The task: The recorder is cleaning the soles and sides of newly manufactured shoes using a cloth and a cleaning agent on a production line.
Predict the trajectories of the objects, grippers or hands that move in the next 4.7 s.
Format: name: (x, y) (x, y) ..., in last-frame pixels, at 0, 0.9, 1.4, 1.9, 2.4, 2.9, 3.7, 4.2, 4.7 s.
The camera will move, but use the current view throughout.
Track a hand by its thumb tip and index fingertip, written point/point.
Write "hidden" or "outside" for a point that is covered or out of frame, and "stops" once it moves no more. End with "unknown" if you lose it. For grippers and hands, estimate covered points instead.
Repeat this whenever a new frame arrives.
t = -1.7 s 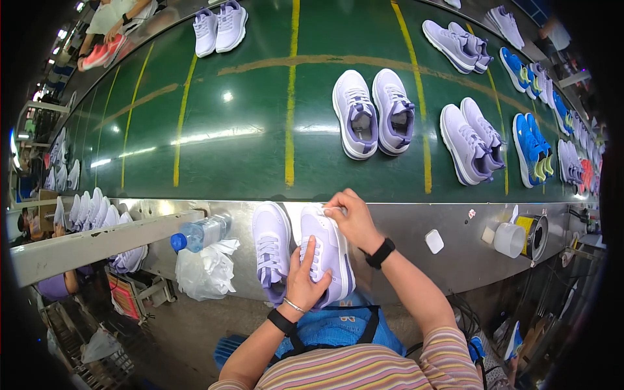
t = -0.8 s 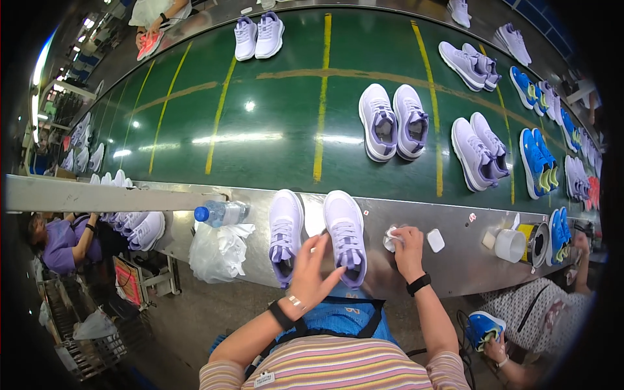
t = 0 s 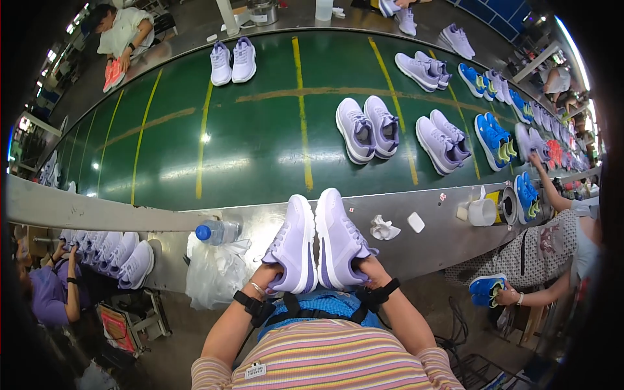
white cleaning cloth: (383, 229) (383, 229) (369, 226) (318, 232) (315, 231) (329, 227) (350, 279) (333, 285) (339, 279)
lavender sneaker: (293, 246) (286, 244) (278, 245) stops
lavender sneaker: (338, 240) (333, 249) (319, 270) (319, 278) (318, 280) (313, 276) (293, 314) (286, 318) (282, 315)
left hand: (284, 268)/(289, 259) (284, 268)/(264, 231) (317, 266)/(310, 256) (319, 271)/(312, 256) (319, 273)/(313, 256) (315, 270)/(311, 255) (303, 306)/(304, 308) (294, 312)/(296, 312) (286, 310)/(291, 309)
right hand: (348, 259)/(343, 244) (334, 265)/(328, 252) (366, 228)/(367, 220) (325, 240)/(321, 238) (321, 242)/(319, 241) (335, 229)/(332, 226) (339, 292)/(334, 288) (328, 299)/(323, 296) (336, 286)/(334, 278)

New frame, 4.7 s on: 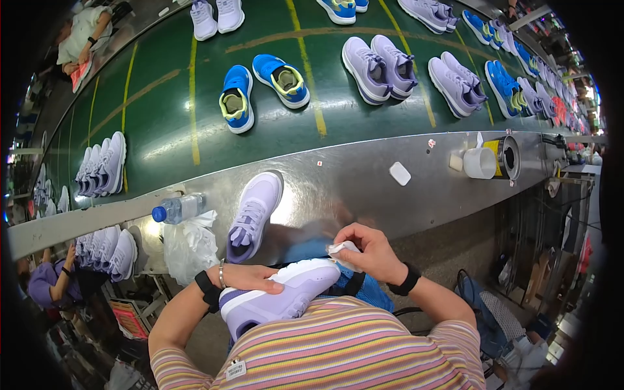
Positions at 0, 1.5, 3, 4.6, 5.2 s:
white cleaning cloth: (342, 252) (319, 268) (298, 264) (238, 196) (244, 257)
lavender sneaker: (253, 215) (253, 215) (253, 215) (199, 247) (189, 233)
lavender sneaker: (280, 292) (261, 293) (243, 290) (252, 216) (252, 216)
left hand: (283, 288)/(290, 284) (268, 294)/(275, 288) (243, 291)/(257, 282) (210, 250)/(208, 227) (207, 242)/(198, 215)
right hand: (340, 254)/(336, 245) (308, 274)/(310, 270) (292, 262)/(293, 259) (227, 201)/(227, 198) (235, 256)/(236, 255)

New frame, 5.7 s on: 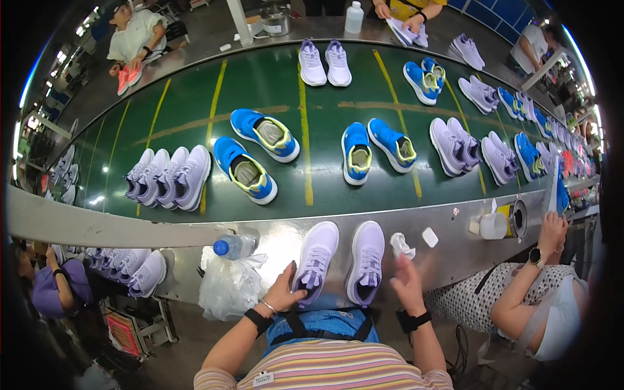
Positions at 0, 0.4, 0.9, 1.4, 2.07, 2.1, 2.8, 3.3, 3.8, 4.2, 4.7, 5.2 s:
lavender sneaker: (314, 261) (324, 262) (306, 265) (308, 270) (302, 261) (305, 260) (305, 263) (292, 239) (195, 170) (193, 175) stops
lavender sneaker: (366, 261) (358, 262) (343, 265) (341, 265) (340, 265) (341, 264) (336, 256) (320, 248) (220, 156) (219, 163) stops
lavender sneaker: (174, 176) (174, 176) (174, 176) (174, 176) (174, 176) (174, 176) (174, 176) (179, 183) (118, 299) (182, 303) (287, 256) (281, 263)
lavender sneaker: (193, 176) (193, 176) (193, 176) (193, 176) (193, 176) (193, 176) (193, 176) (200, 180) (133, 297) (203, 314) (326, 252) (319, 261)
left hand: (304, 294)/(292, 263) (307, 286)/(302, 253) (306, 292)/(277, 258) (296, 273)/(295, 257) (283, 259)/(299, 259) (285, 259)/(301, 259) (176, 253)/(174, 246) (203, 207)/(196, 195) (136, 314)/(128, 308) (201, 338)/(205, 328) (300, 299)/(297, 282) (274, 279)/(276, 269)
right hand: (391, 281)/(398, 257) (360, 281)/(368, 263) (345, 289)/(366, 263) (342, 287)/(367, 260) (355, 277)/(354, 263) (355, 277)/(353, 263) (320, 304)/(318, 286) (307, 280)/(322, 259) (206, 194)/(209, 185) (256, 212)/(256, 202) (326, 279)/(342, 257) (332, 279)/(332, 263)

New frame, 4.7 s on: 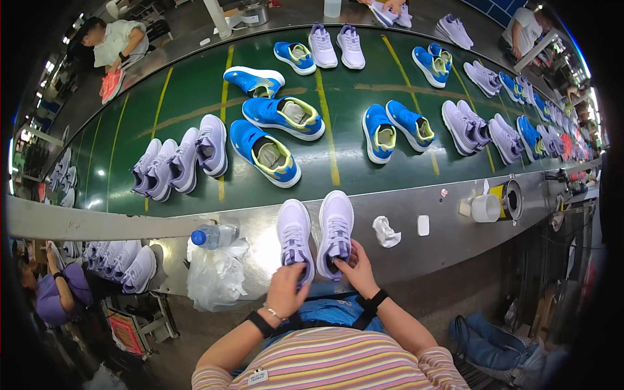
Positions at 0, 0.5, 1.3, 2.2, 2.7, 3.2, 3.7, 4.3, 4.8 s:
white cleaning cloth: (386, 231) (386, 231) (386, 231) (386, 231) (386, 231) (347, 233) (275, 213) (242, 204) (233, 212)
lavender sneaker: (294, 239) (286, 248) (275, 250) (254, 249) (253, 250) (251, 247) (251, 247) (254, 251) (250, 262)
lavender sneaker: (334, 233) (327, 243) (319, 245) (310, 246) (300, 248) (292, 254) (283, 245) (233, 245) (233, 245)
left hand: (309, 286)/(305, 267) (278, 267)/(280, 255) (266, 261)/(270, 251) (251, 272)/(239, 239) (245, 275)/(236, 242) (235, 275)/(229, 244) (307, 284)/(306, 264) (265, 261)/(242, 230) (255, 248)/(245, 238)
right hand: (335, 262)/(349, 238) (340, 262)/(339, 244) (332, 256)/(328, 244) (328, 265)/(328, 234) (313, 268)/(319, 238) (356, 248)/(355, 231) (290, 222)/(285, 221) (256, 214)/(255, 211) (250, 215)/(250, 215)

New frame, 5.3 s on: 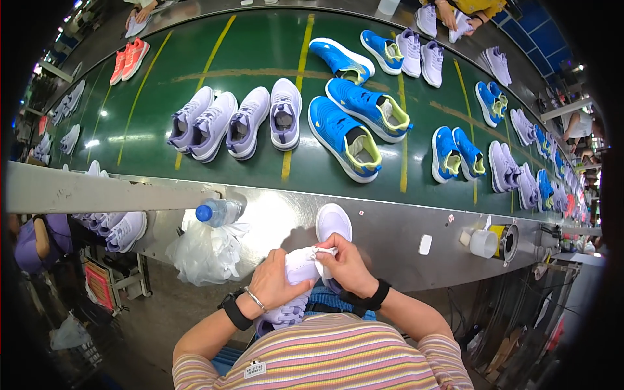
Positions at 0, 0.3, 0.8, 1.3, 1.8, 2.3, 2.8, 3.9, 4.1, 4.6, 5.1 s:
white cleaning cloth: (325, 253) (318, 280) (335, 265) (321, 287) (296, 275) (310, 289) (283, 273) (276, 259) (328, 248) (341, 238) (341, 238)
lavender sneaker: (293, 286) (288, 297) (282, 295) (280, 298) (270, 299) (257, 294) (252, 295) (232, 286) (226, 256) (254, 235) (249, 237)
lavender sneaker: (333, 239) (333, 239) (333, 239) (333, 239) (333, 239) (333, 239) (333, 239) (333, 239) (333, 239) (279, 243) (286, 234)
left hand: (310, 282)/(285, 261) (306, 298)/(286, 276) (296, 298)/(277, 273) (291, 302)/(274, 276) (283, 302)/(266, 276) (269, 295)/(248, 271) (265, 296)/(244, 273) (243, 283)/(227, 259) (224, 227)/(229, 224) (234, 215)/(244, 213) (232, 216)/(248, 215)
right hand: (316, 252)/(317, 249) (318, 275)/(320, 275) (343, 252)/(337, 248) (312, 279)/(312, 276) (290, 274)/(291, 270) (310, 276)/(305, 268) (275, 273)/(277, 270) (271, 258)/(270, 248) (333, 229)/(333, 226) (296, 276)/(309, 246) (291, 264)/(298, 239)

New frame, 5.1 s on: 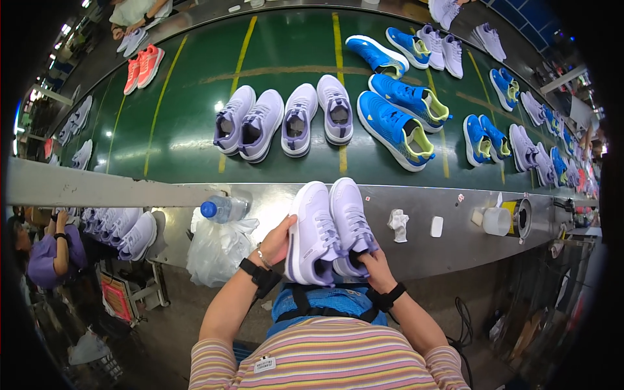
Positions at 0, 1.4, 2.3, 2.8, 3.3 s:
white cleaning cloth: (398, 224) (323, 209) (312, 245) (352, 223) (352, 223)
lavender sneaker: (312, 234) (278, 216) (276, 220) (263, 219) (261, 206)
lavender sneaker: (352, 226) (322, 233) (322, 233) (317, 231) (307, 207)
left hand: (293, 214)/(307, 212) (308, 256)/(292, 231) (265, 223)/(261, 207) (241, 208)/(258, 213) (245, 201)/(266, 200)
right hand: (357, 256)/(359, 230) (331, 208)/(327, 201) (331, 250)/(325, 243) (320, 255)/(336, 223) (327, 202)/(303, 201)

